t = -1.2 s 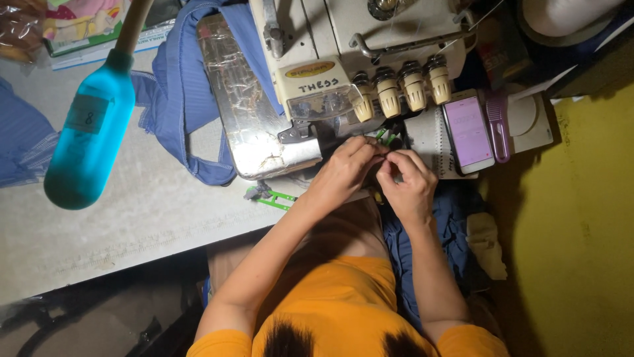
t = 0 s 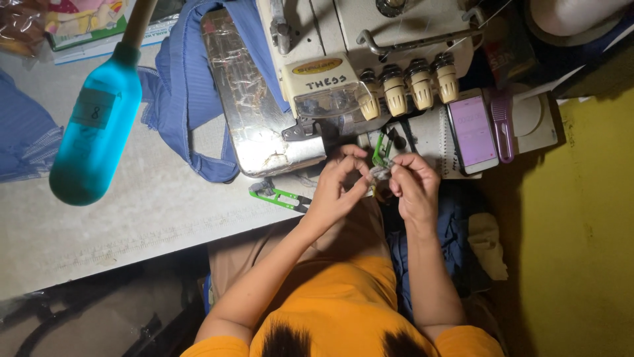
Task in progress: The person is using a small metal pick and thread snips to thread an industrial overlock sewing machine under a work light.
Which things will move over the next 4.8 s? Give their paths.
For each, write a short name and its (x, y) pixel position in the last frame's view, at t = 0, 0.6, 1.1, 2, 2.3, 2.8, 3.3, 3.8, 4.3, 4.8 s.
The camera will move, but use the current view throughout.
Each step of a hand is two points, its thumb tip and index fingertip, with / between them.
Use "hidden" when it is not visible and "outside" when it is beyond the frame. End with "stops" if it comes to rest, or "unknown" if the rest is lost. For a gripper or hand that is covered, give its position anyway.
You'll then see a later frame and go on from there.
green thread snips: (381, 148) (384, 146) (395, 149) (411, 158) (401, 161) (411, 162) (434, 190) (404, 166) (417, 177) (400, 159)
gray fabric cord: (379, 175) (376, 171) (385, 182) (405, 187) (403, 173) (407, 178) (415, 213) (394, 184) (403, 193) (389, 180)
left hand: (371, 176)/(367, 173) (377, 170)/(374, 152) (387, 170)/(382, 154) (399, 175)/(403, 165) (393, 179)/(399, 173) (399, 184)/(400, 173) (405, 200)/(403, 196) (389, 182)/(387, 180) (393, 195)/(390, 192) (382, 173)/(381, 173)
right hand: (393, 165)/(393, 163) (397, 189)/(396, 205) (392, 177)/(393, 180) (414, 185)/(413, 182) (481, 176)/(491, 179) (415, 174)/(416, 170) (427, 214)/(418, 212) (400, 189)/(405, 191) (418, 186)/(420, 191) (405, 185)/(407, 173)

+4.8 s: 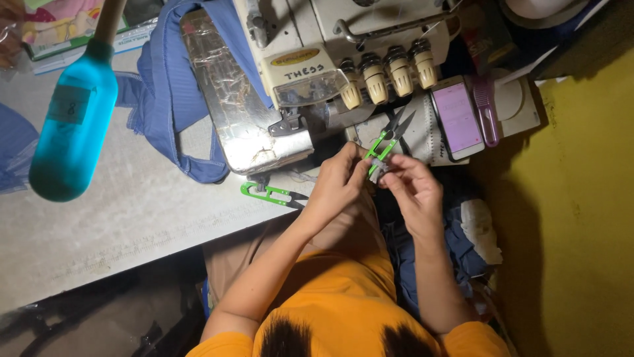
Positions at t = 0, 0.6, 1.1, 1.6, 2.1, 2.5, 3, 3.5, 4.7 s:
gray fabric cord: (377, 171) (394, 179) (401, 191) (410, 206) (377, 182) stops
left hand: (367, 162)/(367, 162) (359, 166)/(359, 167) (396, 194)/(407, 188) (414, 200)/(419, 197) (366, 229)/(370, 226) (337, 235)/(340, 231) (299, 230)/(302, 225) (271, 224)/(272, 221) (185, 96)/(163, 94)
right hand: (391, 172)/(392, 161) (427, 169)/(434, 165) (424, 183)/(420, 167) unknown

